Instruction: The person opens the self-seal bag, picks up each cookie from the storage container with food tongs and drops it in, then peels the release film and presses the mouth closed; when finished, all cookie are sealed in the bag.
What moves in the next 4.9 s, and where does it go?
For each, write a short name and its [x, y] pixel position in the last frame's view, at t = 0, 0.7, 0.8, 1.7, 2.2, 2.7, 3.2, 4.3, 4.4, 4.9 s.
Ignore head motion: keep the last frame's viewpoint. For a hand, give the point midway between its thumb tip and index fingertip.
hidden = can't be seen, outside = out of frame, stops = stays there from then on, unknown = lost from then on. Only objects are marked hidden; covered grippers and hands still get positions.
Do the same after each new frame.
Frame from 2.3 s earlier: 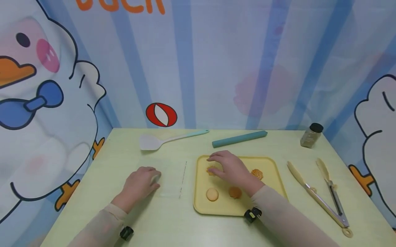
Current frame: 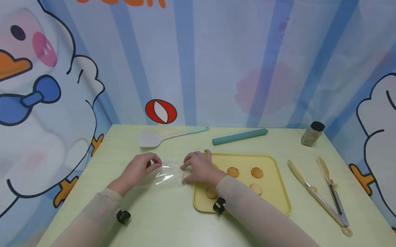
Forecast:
yellow and steel food tongs: [323, 194] [323, 194] [323, 194] [323, 194] [323, 194] [323, 194] [336, 191] [315, 170] [307, 171] [275, 179]
left hand: [164, 163] [164, 165] [164, 165] [165, 167] [164, 168] [166, 167] [166, 167] [166, 169] stops
right hand: [183, 171] [186, 168] [189, 166] [252, 167] [290, 171] [318, 181] [316, 187] [298, 173] [292, 173] [266, 177]

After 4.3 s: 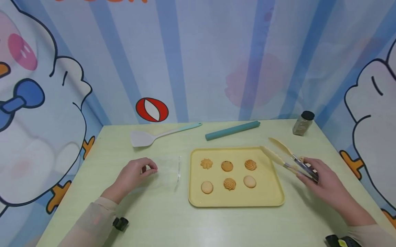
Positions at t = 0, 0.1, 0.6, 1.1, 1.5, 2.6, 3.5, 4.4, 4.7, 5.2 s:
yellow and steel food tongs: [291, 162] [283, 163] [253, 173] [235, 183] [233, 184] [197, 173] [181, 173] [230, 172] [247, 178] [256, 185]
pale round cookie: [207, 187] [207, 187] [207, 187] [207, 187] [207, 187] [174, 176] [158, 178] stops
right hand: [290, 164] [284, 164] [258, 170] [241, 177] [238, 177] [205, 167] [189, 167] [235, 167] [250, 173] [258, 178]

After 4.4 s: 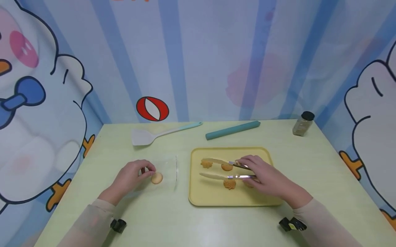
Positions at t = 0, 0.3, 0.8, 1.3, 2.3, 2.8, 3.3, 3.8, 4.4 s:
yellow and steel food tongs: [231, 170] [245, 176] [254, 182] [258, 184] [243, 178] [213, 173] [197, 172] [186, 174] [196, 173]
ridged shell-shaped cookie: [230, 184] [230, 184] [230, 184] [230, 184] [215, 177] [188, 174] [174, 175] [162, 177] [159, 179]
right hand: [235, 167] [250, 172] [258, 178] [260, 179] [246, 174] [218, 168] [203, 167] [193, 168] [202, 167]

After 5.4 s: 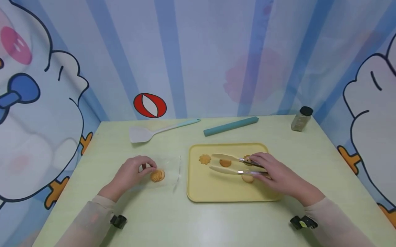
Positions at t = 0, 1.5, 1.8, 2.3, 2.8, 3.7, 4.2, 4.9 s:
yellow and steel food tongs: [241, 167] [279, 179] [276, 179] [260, 175] [234, 168] [195, 168] [193, 166] [187, 165]
pale round cookie: [248, 178] [248, 177] [245, 177] [230, 173] [204, 168] [169, 171] [167, 169] [159, 168]
right hand: [246, 163] [280, 176] [277, 176] [263, 171] [239, 165] [202, 162] [199, 161] [194, 160]

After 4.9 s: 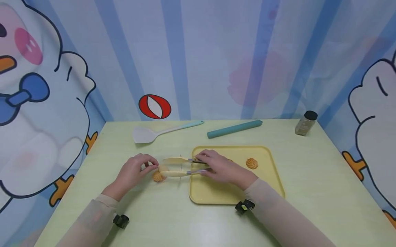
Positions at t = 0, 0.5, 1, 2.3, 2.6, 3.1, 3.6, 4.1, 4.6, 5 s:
yellow and steel food tongs: [190, 167] [215, 163] [238, 161] [232, 161] [230, 162] [214, 164] [198, 167] [189, 166] [192, 167] [208, 166]
flower-shaped cookie: [208, 161] [208, 161] [208, 161] [208, 160] [204, 161] [188, 164] [173, 168] [163, 167] stops
right hand: [197, 162] [220, 160] [241, 159] [236, 157] [234, 159] [220, 161] [204, 162] [196, 161] [198, 162] [213, 163]

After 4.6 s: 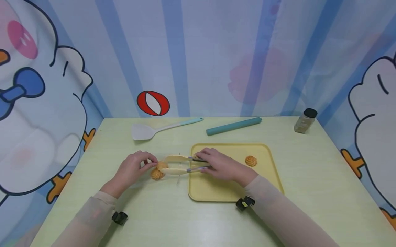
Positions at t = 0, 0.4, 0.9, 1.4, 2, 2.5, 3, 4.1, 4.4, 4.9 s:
yellow and steel food tongs: [191, 165] [207, 164] [232, 165] [251, 165] [254, 165] [253, 164] [243, 165] [202, 167] [195, 167] [193, 169]
round chocolate chip cookie: [228, 161] [228, 161] [228, 161] [228, 161] [228, 161] [227, 162] [216, 162] [176, 168] [170, 168] [166, 171]
right hand: [197, 160] [212, 160] [236, 163] [254, 162] [257, 161] [256, 161] [248, 162] [208, 162] [203, 162] [200, 164]

